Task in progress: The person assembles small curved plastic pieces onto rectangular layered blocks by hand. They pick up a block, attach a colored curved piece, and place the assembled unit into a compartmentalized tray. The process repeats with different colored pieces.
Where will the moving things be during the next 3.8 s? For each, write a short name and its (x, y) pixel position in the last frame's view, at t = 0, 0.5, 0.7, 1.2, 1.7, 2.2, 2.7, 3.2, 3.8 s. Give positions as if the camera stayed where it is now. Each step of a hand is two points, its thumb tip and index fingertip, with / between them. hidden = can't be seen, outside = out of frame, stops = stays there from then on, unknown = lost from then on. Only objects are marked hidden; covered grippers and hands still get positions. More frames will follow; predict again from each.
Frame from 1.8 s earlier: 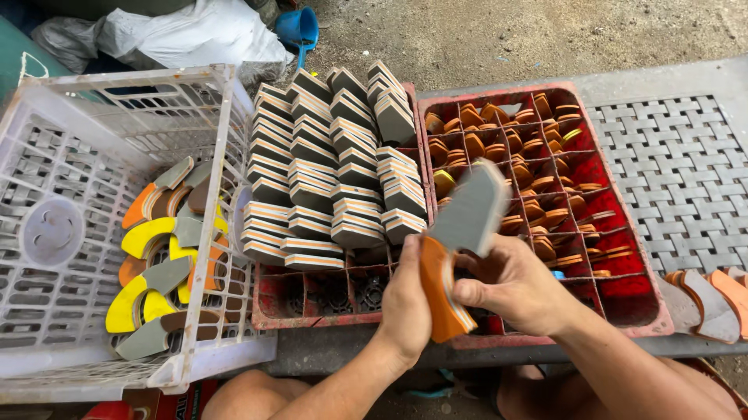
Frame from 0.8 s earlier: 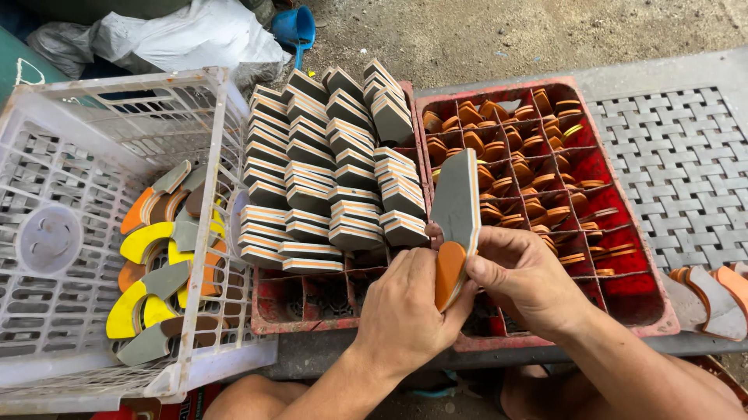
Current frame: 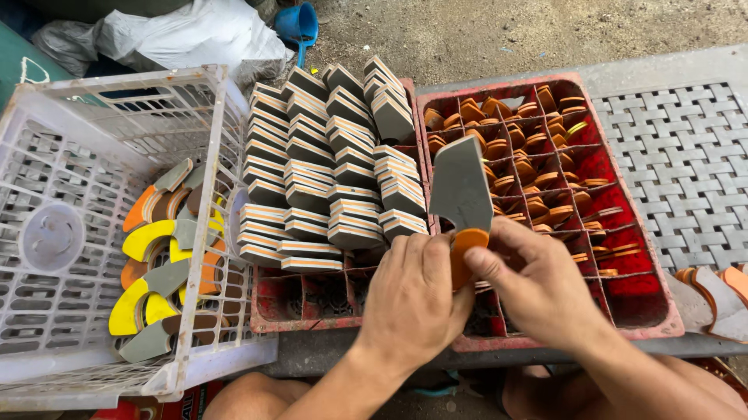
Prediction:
gray layered knife-shaped block with orange handle: (463, 212) (473, 234) (467, 234) (492, 230) (494, 230) (516, 254) (511, 248) (469, 221) (476, 293)
left hand: (475, 280)/(445, 241) (471, 297)/(437, 309) (469, 299)/(438, 308) (470, 290)/(433, 297) (475, 291)/(447, 298) (511, 309)/(488, 315) (503, 311)/(476, 318) (491, 308)/(460, 245) (486, 319)/(477, 283)
right hand: (468, 256)/(456, 237) (499, 240)/(467, 235) (495, 240)/(461, 238) (471, 245)/(458, 225) (474, 246)/(465, 229) (585, 190)/(511, 247) (576, 176)/(510, 239) (531, 187)/(484, 221) (509, 285)/(484, 255)

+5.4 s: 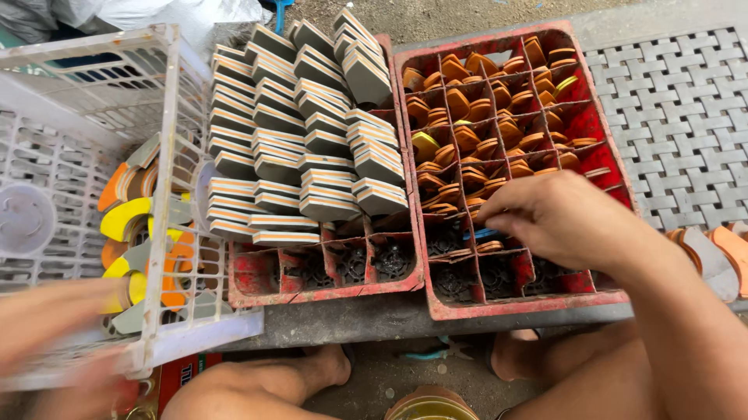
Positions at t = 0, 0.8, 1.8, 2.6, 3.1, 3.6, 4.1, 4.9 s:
gray layered block with orange stripe: (286, 239) (286, 239) (280, 240) (444, 216) (348, 181) (371, 185) (363, 179) (398, 204)
left hand: (155, 329)/(128, 286) (297, 255)/(269, 269) (286, 221)/(253, 252) (441, 333)/(410, 246) (400, 266)/(379, 225) (406, 271)/(380, 228) (401, 259)/(384, 222) (402, 256)/(403, 235)
right hand: (495, 226)/(483, 212) (461, 232)/(462, 214) (461, 238)/(465, 221) (458, 286)/(439, 203) (460, 259)/(447, 244) (471, 252)/(462, 247) (477, 242)/(460, 236) (455, 243)/(445, 223)

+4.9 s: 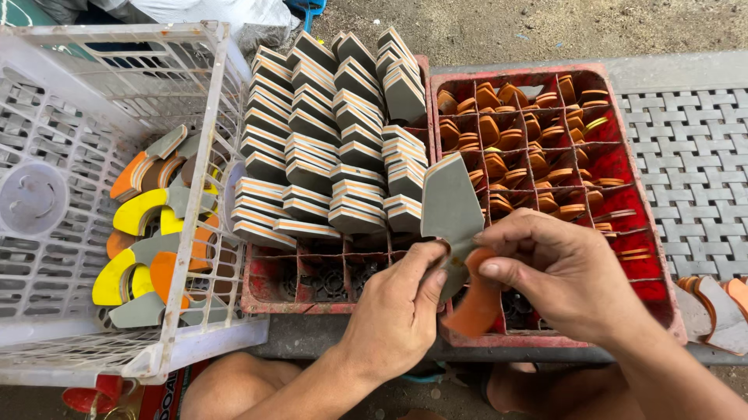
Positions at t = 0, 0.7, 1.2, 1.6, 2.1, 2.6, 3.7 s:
gray layered block with orange stripe: (451, 222) (455, 220) (452, 237) (458, 235) (461, 229) (446, 225) (445, 231)
curved orange piece: (477, 295) (467, 281) (465, 282) (464, 275) (462, 278) stops
left hand: (442, 274)/(443, 252) (437, 272)/(446, 247) (454, 284)/(449, 254) (460, 284)/(448, 255) (456, 281)/(447, 254) (446, 275)/(435, 246) (453, 287)/(440, 254)
right hand: (492, 266)/(483, 244) (475, 249)/(488, 241) (474, 270)/(481, 242) (471, 268)/(474, 242) (470, 259)/(473, 235) (458, 339)/(459, 213) (468, 353)/(466, 223)

